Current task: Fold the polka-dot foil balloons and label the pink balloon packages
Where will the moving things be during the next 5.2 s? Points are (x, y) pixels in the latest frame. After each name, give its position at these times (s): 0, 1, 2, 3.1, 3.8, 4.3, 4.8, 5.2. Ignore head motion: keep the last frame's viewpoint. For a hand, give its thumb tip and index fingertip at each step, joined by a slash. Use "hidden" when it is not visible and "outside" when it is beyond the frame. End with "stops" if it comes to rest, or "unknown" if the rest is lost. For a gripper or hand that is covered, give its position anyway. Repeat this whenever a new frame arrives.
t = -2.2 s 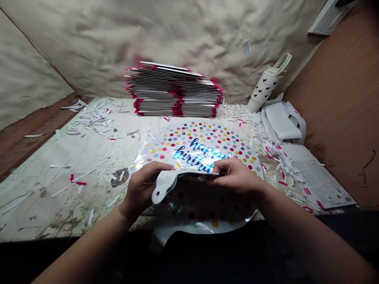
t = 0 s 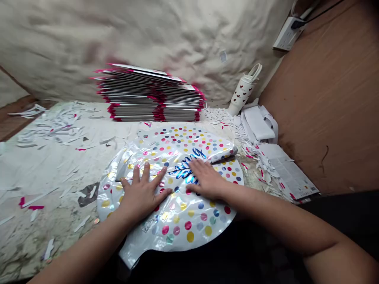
polka-dot happy birthday foil balloon: (181, 150) (180, 151) (181, 153) (169, 156) (162, 155) (166, 139) (219, 142) (182, 198)
left hand: (170, 188)/(165, 168) (194, 188)/(181, 162) (198, 190)/(182, 163) unknown
right hand: (188, 184)/(190, 162) (240, 155)/(242, 152) (213, 177)/(221, 162) (161, 180)/(153, 175) (212, 168)/(208, 159) (195, 150)/(192, 150) (224, 163)/(218, 156) (206, 198)/(195, 195)

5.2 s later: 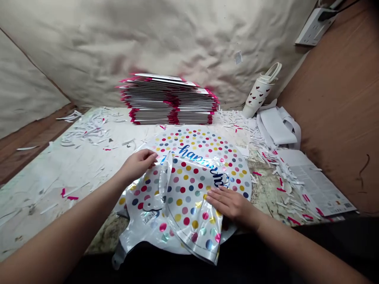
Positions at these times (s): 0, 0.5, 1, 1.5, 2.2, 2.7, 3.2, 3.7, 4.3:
polka-dot happy birthday foil balloon: (194, 201) (208, 195) (196, 198) (200, 194) (200, 185) (198, 178) (192, 185) (189, 184) (191, 179)
left hand: (159, 155)/(159, 155) (171, 163)/(168, 159) (155, 144)/(156, 142) (197, 173)/(200, 157) (193, 210)/(206, 206) unknown
right hand: (218, 203)/(207, 200) (228, 200)/(221, 184) (224, 196)/(211, 192) (224, 195)/(212, 191) (222, 188)/(210, 179) (221, 185)/(209, 176) (211, 213)/(198, 193) (210, 185)/(201, 180) (224, 183)/(222, 189)

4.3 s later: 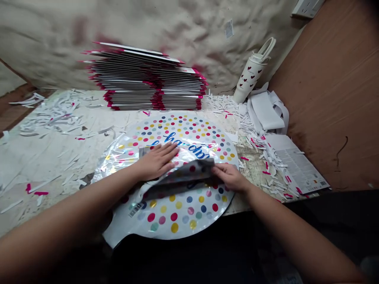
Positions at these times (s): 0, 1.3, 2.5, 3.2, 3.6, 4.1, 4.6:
polka-dot happy birthday foil balloon: (176, 167) (173, 175) (182, 168) (180, 163) (177, 160) (193, 181) (232, 139)
pink and white paper balloon package: (297, 163) (297, 163) (297, 163) (303, 170) (253, 153) (218, 177) (210, 166)
left hand: (176, 164)/(182, 150) (170, 185)/(176, 170) (171, 167)/(168, 171) unknown
right hand: (210, 169)/(208, 176) (194, 197)/(178, 193) (178, 170)/(181, 153) (310, 203)/(306, 182) (241, 190)/(234, 172) (209, 180)/(201, 170) (236, 140)/(238, 136)

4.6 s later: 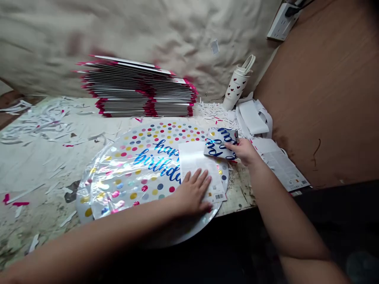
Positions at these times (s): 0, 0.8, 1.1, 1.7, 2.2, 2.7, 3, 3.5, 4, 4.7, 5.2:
polka-dot happy birthday foil balloon: (221, 144) (209, 163) (208, 167) (209, 174) (204, 179) hidden hidden hidden hidden hidden hidden
pink and white paper balloon package: (200, 170) (166, 204) (166, 204) (166, 206) (171, 200) (177, 170) (173, 173) (173, 191) (167, 202) (173, 210) (167, 185)
left hand: (211, 206)/(211, 183) (185, 179)/(188, 178) (186, 179)/(189, 177) (189, 184)/(191, 185) (189, 180)/(191, 181) (177, 156)/(174, 141) (177, 165)/(174, 145) (166, 169)/(169, 169) (167, 185)/(162, 203) (173, 188)/(172, 205) (166, 185)/(168, 198)
right hand: (224, 144)/(226, 142) (214, 164)/(216, 165) (212, 169)/(215, 170) (203, 164)/(205, 165) (193, 169)/(194, 166) (194, 168)/(189, 154) (189, 167)/(185, 148) (194, 150)/(196, 156) (171, 178)/(170, 181) (177, 183)/(174, 187) (209, 172)/(206, 153)

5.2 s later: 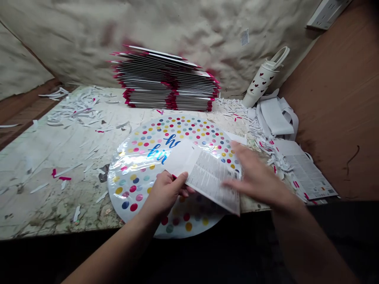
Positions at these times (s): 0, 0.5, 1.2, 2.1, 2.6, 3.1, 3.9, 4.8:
polka-dot happy birthday foil balloon: (169, 158) (169, 158) (169, 158) (169, 158) (169, 158) (169, 158) (169, 158) (189, 158)
pink and white paper balloon package: (203, 175) (184, 168) (184, 165) (192, 166) (194, 157) (192, 143) (149, 46) (148, 49)
left hand: (192, 175)/(193, 188) (173, 203)/(182, 200) (164, 182)/(163, 180) (177, 177)/(181, 183) (190, 176)/(193, 187) (185, 170)/(184, 162) (157, 39)/(164, 30) (200, 185)/(193, 199)
right hand: (233, 167)/(231, 148) (207, 195)/(197, 193) (202, 188)/(189, 179) (191, 198)/(187, 184) (193, 181)/(190, 184) (235, 181)/(235, 165) (233, 155)/(230, 144) (211, 194)/(209, 189)

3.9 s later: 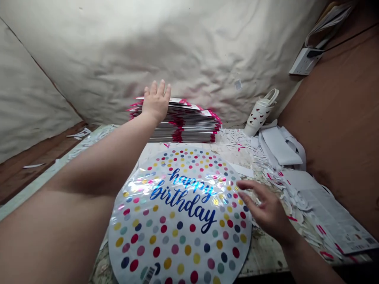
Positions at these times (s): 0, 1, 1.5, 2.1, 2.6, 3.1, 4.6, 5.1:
polka-dot happy birthday foil balloon: (182, 204) (194, 199) (193, 190) (194, 195) (191, 175) (190, 173) (198, 182) (257, 150)
left hand: (169, 98)/(175, 90) (208, 237)/(200, 256) (131, 237)/(136, 196) (137, 220)/(149, 210) (175, 208)/(174, 189) (176, 210)/(171, 188) (138, 200)/(140, 202) (160, 229)/(154, 195)
right hand: (241, 199)/(237, 186) (221, 249)/(219, 241) (228, 230)/(222, 234) (254, 212)/(242, 202) (236, 169)/(241, 175) (203, 203)/(206, 182) unknown

